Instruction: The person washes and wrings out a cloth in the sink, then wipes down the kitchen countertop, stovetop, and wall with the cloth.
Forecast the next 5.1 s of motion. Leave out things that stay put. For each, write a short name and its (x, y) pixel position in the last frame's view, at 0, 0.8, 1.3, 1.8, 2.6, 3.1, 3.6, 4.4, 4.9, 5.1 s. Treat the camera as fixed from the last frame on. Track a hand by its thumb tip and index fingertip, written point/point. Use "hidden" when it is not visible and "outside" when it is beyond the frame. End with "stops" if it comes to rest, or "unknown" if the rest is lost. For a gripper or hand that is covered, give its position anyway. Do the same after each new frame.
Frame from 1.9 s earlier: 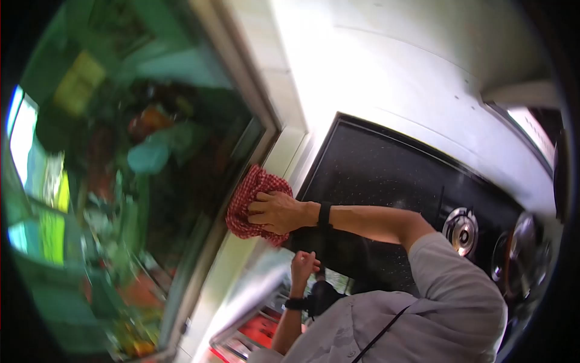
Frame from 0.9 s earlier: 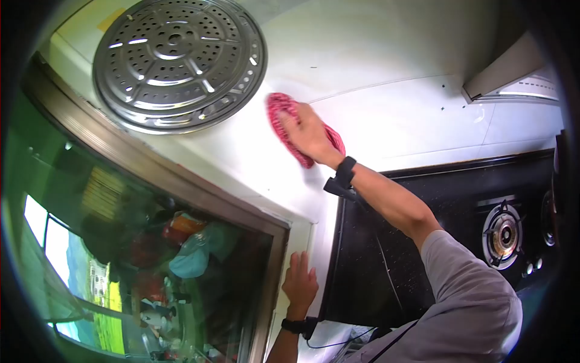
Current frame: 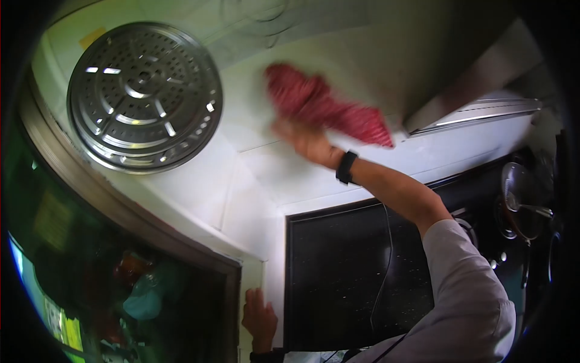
red checkered cloth: (322, 104) (393, 82) (374, 242) (370, 131) (366, 170) (349, 198) (363, 148) (283, 189) (375, 184) (371, 165)
left hand: (268, 306)/(258, 292) (267, 306)/(255, 292) (349, 256)/(348, 240) (358, 140)/(354, 127) (347, 156)/(347, 148) (316, 175)/(330, 161) (319, 279)/(313, 273) (325, 285)/(317, 276) stops
right hand: (306, 126)/(287, 117) (406, 88)/(410, 64) (374, 242)/(359, 224) (412, 45)/(392, 27) (380, 148)/(382, 146) (344, 181)/(347, 164) (357, 95)/(360, 76) (271, 194)/(258, 187) (387, 169)/(391, 157) (369, 153)/(369, 150)

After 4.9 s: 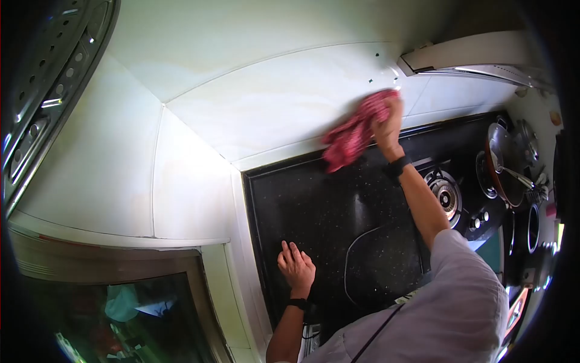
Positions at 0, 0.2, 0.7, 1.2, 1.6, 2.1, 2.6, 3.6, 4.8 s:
red checkered cloth: (357, 129) (358, 107) (357, 113) (331, 45) (354, 92) (439, 96) (435, 96) (368, 148) (284, 172)
left hand: (303, 253)/(293, 243) (303, 253)/(293, 243) (302, 253)/(292, 243) (302, 252)/(293, 243) (302, 255)/(293, 244) (304, 255)/(295, 245) (310, 245)/(293, 242) (314, 244)/(298, 239) (316, 244)/(299, 238)
right hand: (372, 111)/(378, 97) (355, 91)/(356, 87) (352, 105)/(366, 89) (315, 29)/(303, 7) (336, 98)/(336, 75) (434, 89)/(444, 73) (435, 95)/(435, 82) (379, 137)/(378, 130) (270, 181)/(259, 175)

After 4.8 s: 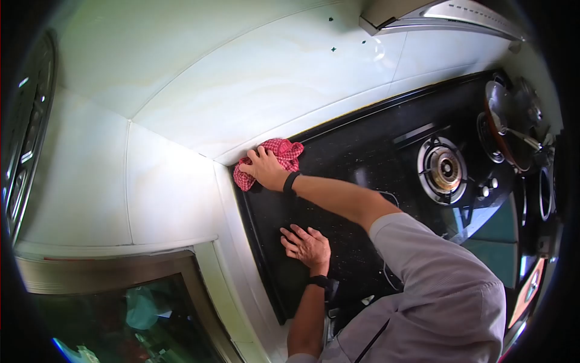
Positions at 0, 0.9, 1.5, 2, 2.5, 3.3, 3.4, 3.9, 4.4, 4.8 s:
red checkered cloth: (268, 161) (302, 141) (314, 72) (250, 161) (253, 169) (256, 165) (257, 163) (269, 170) (259, 159) (347, 132)
right hand: (254, 172)/(242, 167) (292, 135)/(287, 130) (302, 81)/(312, 71) (249, 167)/(234, 159) (241, 181)/(237, 175) (233, 179)/(223, 167) (234, 178)/(228, 169) (260, 157)/(261, 156) (250, 181)/(233, 172) (340, 135)/(334, 124)

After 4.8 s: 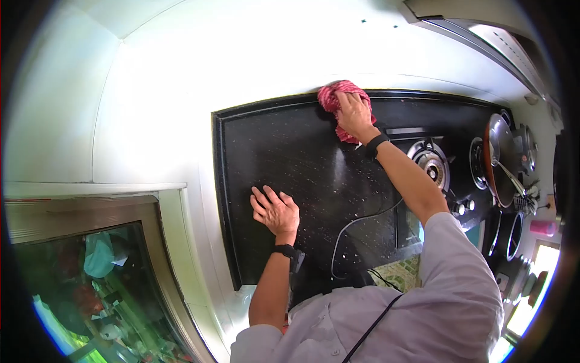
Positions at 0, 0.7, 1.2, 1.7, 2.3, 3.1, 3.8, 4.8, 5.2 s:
red checkered cloth: (346, 107) (362, 116) (388, 115) (398, 107) (240, 159) (375, 218) (440, 320) outside outside
left hand: (282, 194)/(265, 187) (283, 194)/(266, 187) (282, 195)/(266, 188) (281, 194)/(266, 186) (256, 237)/(253, 231) (294, 262)/(295, 258) (463, 282)/(464, 279) outside outside
right hand: (337, 108)/(335, 96) (349, 116)/(365, 104) (399, 111)/(400, 109) (394, 102)/(405, 104) (233, 175)/(228, 153) (367, 226)/(376, 210) (443, 322)/(444, 315) outside outside

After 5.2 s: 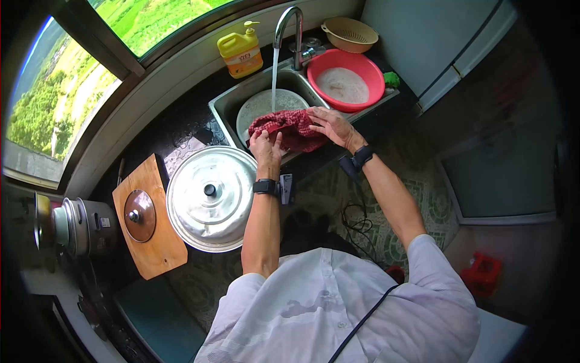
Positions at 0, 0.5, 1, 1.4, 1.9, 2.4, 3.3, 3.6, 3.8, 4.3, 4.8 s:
red checkered cloth: (288, 130) (285, 130) (285, 133) (279, 126) (275, 122) (274, 119) (283, 89) (281, 68) (279, 103) (275, 131) (274, 96)
left hand: (265, 131)/(259, 126) (289, 126)/(288, 124) (281, 133)/(278, 134) (281, 132)/(277, 131) (267, 125)/(278, 125) (256, 124)/(251, 124) (255, 99)/(252, 97) (249, 102)/(245, 98) (251, 128)/(249, 124) (290, 138)/(290, 140) (237, 107)/(238, 104)
right hand: (318, 108)/(308, 109) (338, 81)/(334, 80) (321, 54)/(322, 51) (303, 131)/(296, 130) (284, 114)/(284, 112) (282, 101)/(277, 100) (293, 54)/(288, 54) (297, 27)/(292, 24) (288, 69)/(284, 69) (301, 129)/(297, 130) (285, 68)/(285, 69)

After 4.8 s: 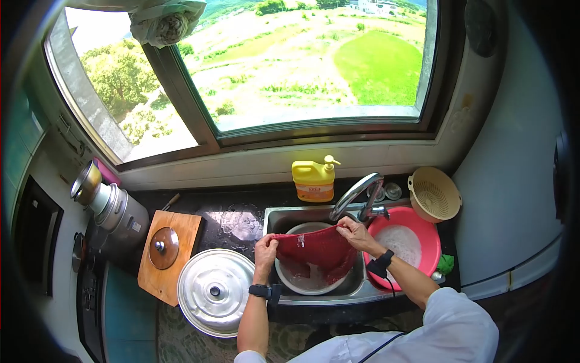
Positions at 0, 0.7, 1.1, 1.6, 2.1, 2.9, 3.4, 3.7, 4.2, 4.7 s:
red checkered cloth: (314, 251) (311, 261) (319, 253) (314, 261) (319, 265) (332, 256) (321, 257) stops
left hand: (277, 241)/(281, 238) (309, 271)/(304, 271) (303, 239)/(312, 238) (306, 264)/(301, 265) (279, 250)/(283, 253) (334, 249)/(333, 245) (300, 236)/(302, 237) (307, 240)/(314, 230) (318, 236)/(317, 236) (326, 238)/(320, 239)
right hand: (338, 230)/(339, 229) (318, 274)/(320, 272) (311, 244)/(312, 235) (328, 261)/(328, 251) (355, 242)/(355, 239) (341, 243)/(331, 248) (329, 243)/(321, 243) (318, 243)/(311, 237) (327, 249)/(314, 243) (323, 271)/(320, 262)

